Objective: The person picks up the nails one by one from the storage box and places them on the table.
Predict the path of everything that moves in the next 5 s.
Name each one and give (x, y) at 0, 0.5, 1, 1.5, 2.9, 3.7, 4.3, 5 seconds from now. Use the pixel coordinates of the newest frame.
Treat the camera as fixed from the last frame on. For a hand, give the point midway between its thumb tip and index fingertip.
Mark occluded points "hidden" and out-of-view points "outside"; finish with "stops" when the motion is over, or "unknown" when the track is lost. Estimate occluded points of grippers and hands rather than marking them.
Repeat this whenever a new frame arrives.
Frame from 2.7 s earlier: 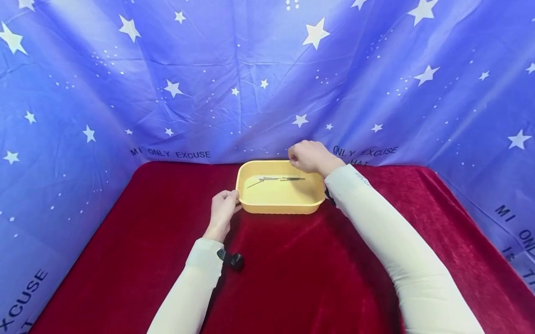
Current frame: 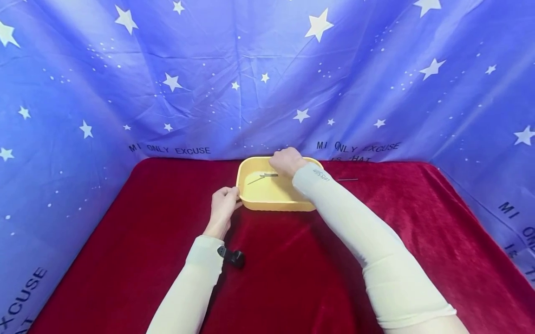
thin metal nail: hidden (287, 165) (298, 161) (311, 163) (345, 184) (347, 186) stops
right hand: (288, 168) (295, 166) (310, 161) (323, 164) (357, 185) stops

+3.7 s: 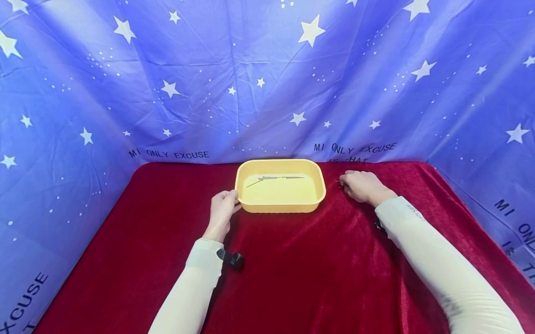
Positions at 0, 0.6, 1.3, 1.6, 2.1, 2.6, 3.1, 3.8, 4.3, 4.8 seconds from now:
right hand: (354, 188) (354, 188) (354, 187) (353, 182) (345, 175) (335, 168) (318, 162) (298, 165) (295, 166) (290, 165)

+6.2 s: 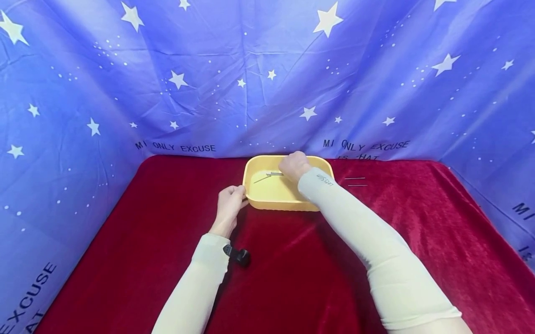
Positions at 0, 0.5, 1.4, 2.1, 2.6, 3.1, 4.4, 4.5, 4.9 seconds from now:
thin metal nail: hidden hidden (290, 167) (297, 170) (306, 171) (316, 172) (353, 186) (355, 188) (357, 191)
right hand: (297, 172) (297, 169) (299, 168) (309, 170) (319, 171) (331, 173) (363, 189) (365, 190) (368, 192)

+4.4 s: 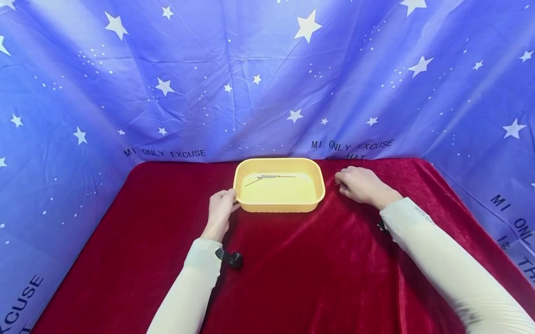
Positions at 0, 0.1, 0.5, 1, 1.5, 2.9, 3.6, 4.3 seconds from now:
right hand: (350, 187) (352, 189) (354, 191) (354, 190) (354, 190) (337, 184) (323, 166) (303, 164)

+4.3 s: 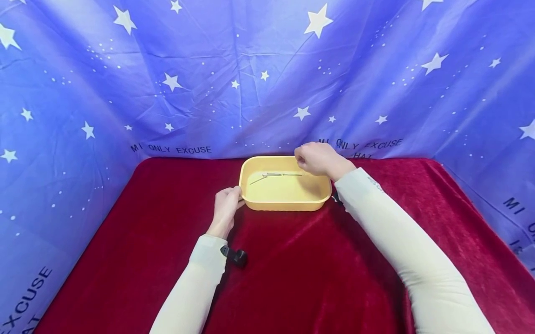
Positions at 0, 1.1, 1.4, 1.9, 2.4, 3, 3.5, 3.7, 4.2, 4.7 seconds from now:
thin metal nail: (293, 174) (293, 174) (293, 174) hidden hidden hidden (285, 164) (288, 164) (299, 164) (316, 168)
right hand: (309, 163) (300, 162) (293, 166) (293, 170) (292, 171) (292, 169) (297, 164) (300, 165) (311, 166) (326, 170)

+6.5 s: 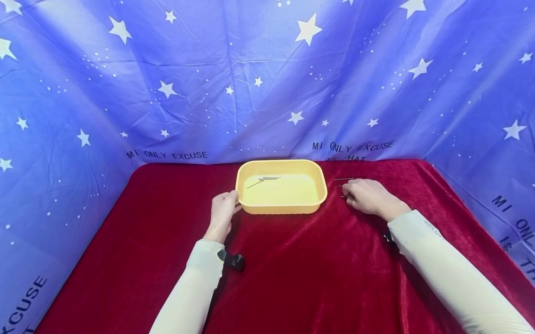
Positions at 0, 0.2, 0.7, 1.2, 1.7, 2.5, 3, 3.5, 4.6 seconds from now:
thin metal nail: (346, 197) (347, 197) (348, 197) hidden hidden hidden hidden (359, 199) (359, 199)
right hand: (358, 199) (359, 200) (359, 200) (356, 195) (342, 188) (333, 177) (333, 176) (330, 182) (330, 184)

